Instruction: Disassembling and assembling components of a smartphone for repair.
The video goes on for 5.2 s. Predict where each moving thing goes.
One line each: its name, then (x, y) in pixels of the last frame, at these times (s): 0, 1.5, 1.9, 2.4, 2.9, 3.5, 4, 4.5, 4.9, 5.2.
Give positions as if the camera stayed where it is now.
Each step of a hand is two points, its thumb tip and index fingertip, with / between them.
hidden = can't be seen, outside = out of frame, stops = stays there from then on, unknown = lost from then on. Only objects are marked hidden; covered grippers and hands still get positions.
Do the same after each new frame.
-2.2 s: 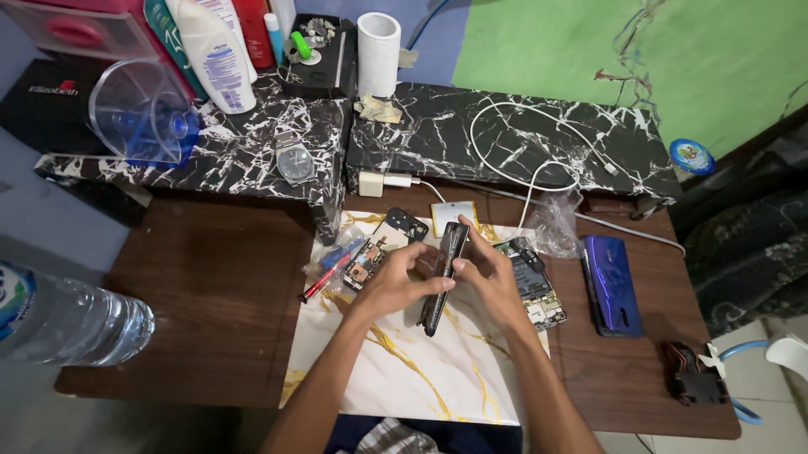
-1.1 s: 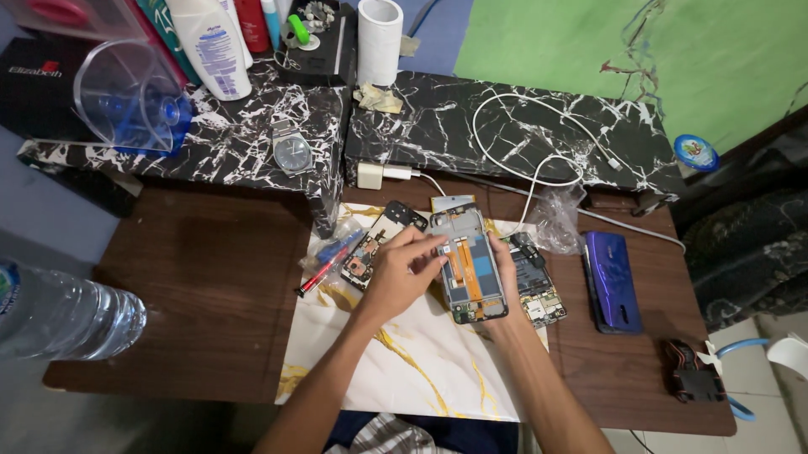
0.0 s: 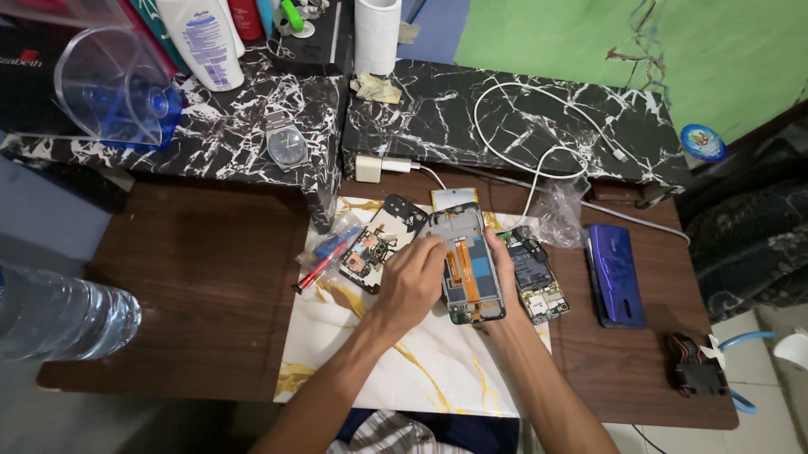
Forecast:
left hand: (439, 254)/(443, 247) (442, 257)/(442, 256) (443, 257)/(443, 243) (438, 261)/(441, 248) (439, 262)/(440, 253) (444, 266)/(445, 261) (444, 271)/(445, 268) (446, 279)/(445, 271) (449, 283)/(452, 250) (447, 285)/(453, 259)

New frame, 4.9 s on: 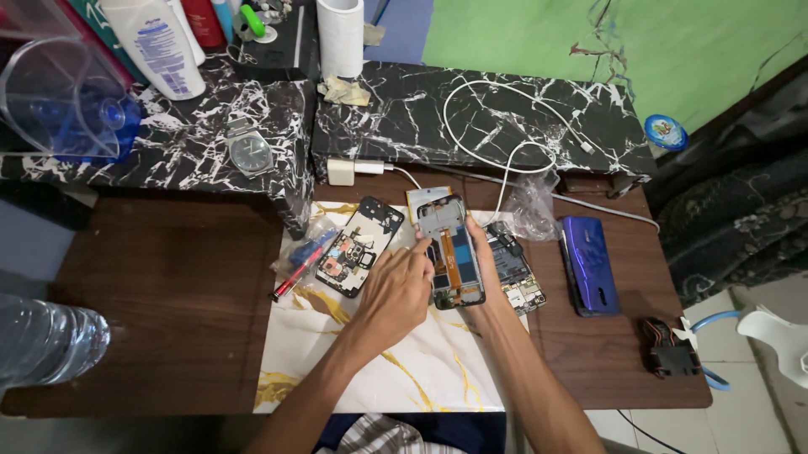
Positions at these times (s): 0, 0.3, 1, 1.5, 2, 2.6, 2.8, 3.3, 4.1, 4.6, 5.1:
phone midframe with orange flex cables: (451, 252) (452, 251) (451, 248) (448, 248) (452, 247) (450, 247) (452, 247) (452, 246) (429, 256) stops
phone display panel, black front and silver back: hidden hidden hidden hidden hidden hidden hidden hidden (443, 254) (450, 249) (470, 242)
left hand: (426, 276)/(427, 243) (425, 278)/(429, 252) (428, 273)/(427, 238) (429, 266)/(433, 252) (434, 268)/(438, 256) (433, 269)/(434, 258) (439, 272)/(435, 265) (410, 255)/(414, 227) (441, 275)/(417, 222) (430, 262)/(403, 213) (438, 269)/(403, 212)
right hand: (470, 217)/(429, 218) (471, 215)/(431, 214) (471, 213)/(430, 214) (468, 213)/(428, 212) (471, 210)/(430, 209) (471, 212)/(430, 210) (471, 210)/(429, 210) (476, 210)/(432, 213) (444, 230)/(428, 221) (460, 220)/(435, 217) (496, 213)/(458, 207)

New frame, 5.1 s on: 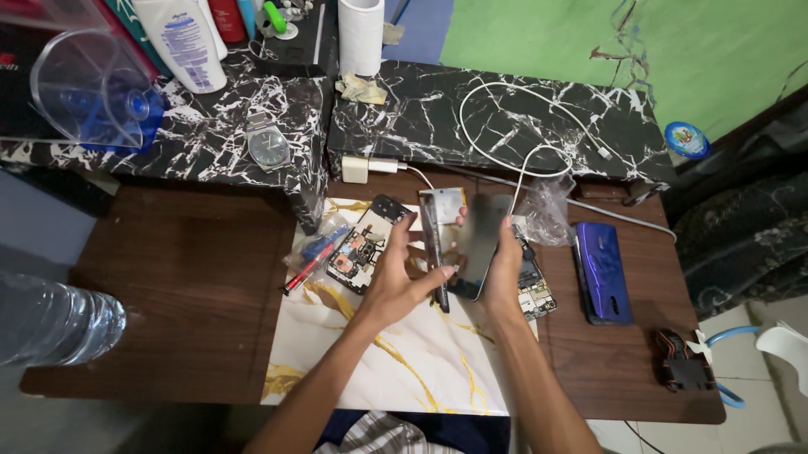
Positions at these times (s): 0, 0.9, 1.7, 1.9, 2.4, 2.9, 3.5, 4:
phone midframe with orange flex cables: (436, 255) (412, 273) (414, 276) (407, 283) stops
phone display panel, black front and silver back: (481, 246) (483, 246) (469, 248) (466, 252) (470, 257) (452, 243) (440, 249) (441, 248)
left hand: (449, 271)/(415, 213) (410, 273)/(418, 264) (409, 252)/(403, 242) (406, 246)/(402, 238) (450, 229)/(448, 221) (433, 230)/(443, 214) (423, 224)/(431, 221) (424, 223)/(433, 217)
right hand: (509, 217)/(470, 210) (523, 215)/(471, 201) (507, 216)/(454, 206) (506, 217)/(452, 207) (509, 226)/(461, 216) (465, 240)/(454, 215) (455, 237)/(453, 226) (458, 235)/(451, 229)

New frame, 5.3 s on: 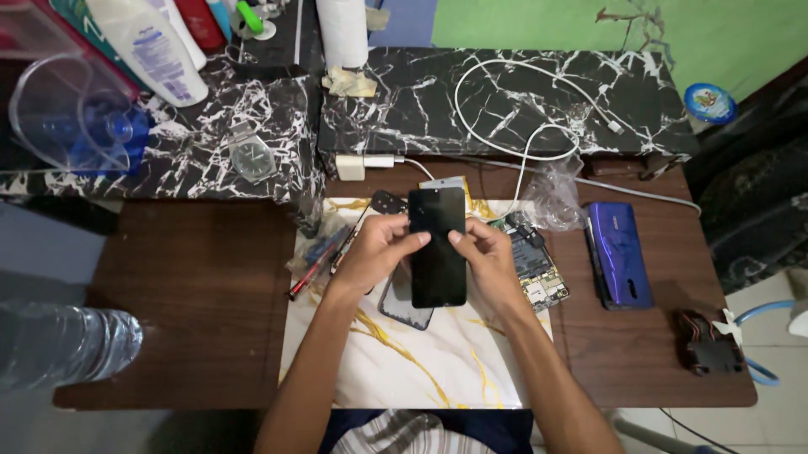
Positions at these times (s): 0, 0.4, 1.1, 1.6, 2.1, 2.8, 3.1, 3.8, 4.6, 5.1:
left hand: (426, 239)/(434, 233) (425, 237)/(434, 230) (419, 229)/(417, 232) (425, 235)/(435, 229) (422, 232)/(430, 227) (420, 250)/(431, 237) (421, 249)/(430, 237) (420, 249)/(431, 238) (425, 241)/(427, 245) (433, 236)/(431, 250)
right hand: (452, 234)/(445, 233) (444, 241)/(436, 229) (440, 228)/(426, 224) (447, 234)/(433, 231) (448, 241)/(442, 242) (453, 240)/(447, 244) (456, 234)/(454, 240) (458, 236)/(452, 238) (452, 237)/(447, 239) (464, 229)/(458, 250)

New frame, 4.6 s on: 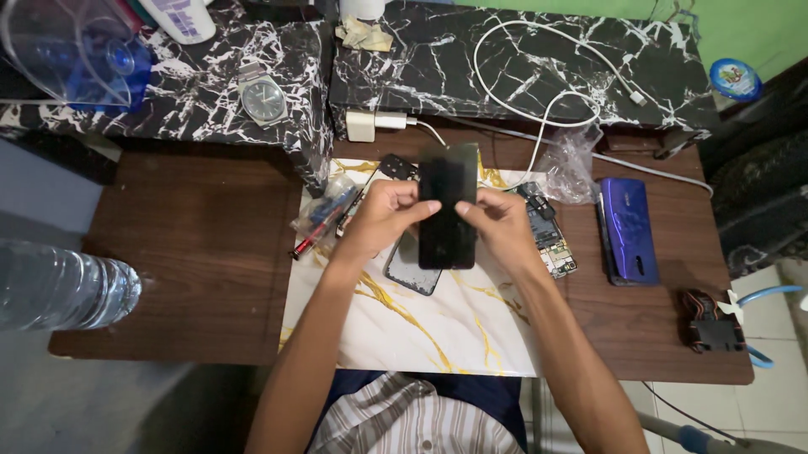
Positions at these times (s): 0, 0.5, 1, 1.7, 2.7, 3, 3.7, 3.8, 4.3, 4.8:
left hand: (435, 207)/(437, 211) (444, 201)/(440, 217) (438, 193)/(426, 220) (436, 194)/(415, 218) (436, 193)/(431, 214) (437, 203)/(443, 204) (439, 207)/(445, 203) (441, 204)/(447, 192) (439, 193)/(421, 163) (440, 204)/(448, 184)
right hand: (462, 205)/(456, 207) (474, 198)/(466, 219) (486, 188)/(460, 208) (485, 192)/(460, 213) (458, 215)/(449, 209) (457, 214)/(448, 197) (465, 205)/(452, 205) (466, 200)/(460, 217) (466, 204)/(459, 202) (476, 207)/(461, 187)

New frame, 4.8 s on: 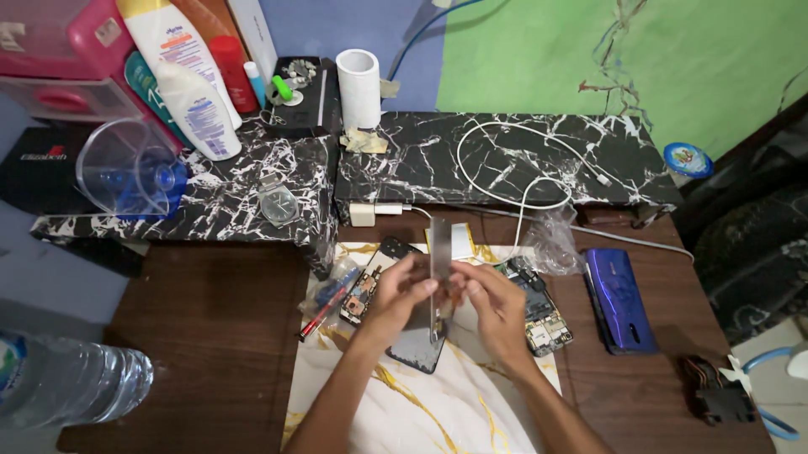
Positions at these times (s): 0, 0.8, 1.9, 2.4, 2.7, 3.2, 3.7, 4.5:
left hand: (433, 283)/(440, 264) (420, 272)/(434, 269) (449, 419)/(422, 429) unknown
right hand: (465, 284)/(451, 267) (465, 275)/(462, 269) (470, 271)/(463, 274) (467, 271)/(463, 272) (468, 271)/(463, 272) (468, 267)/(461, 270) (475, 269)/(469, 270) (456, 281)/(453, 267)

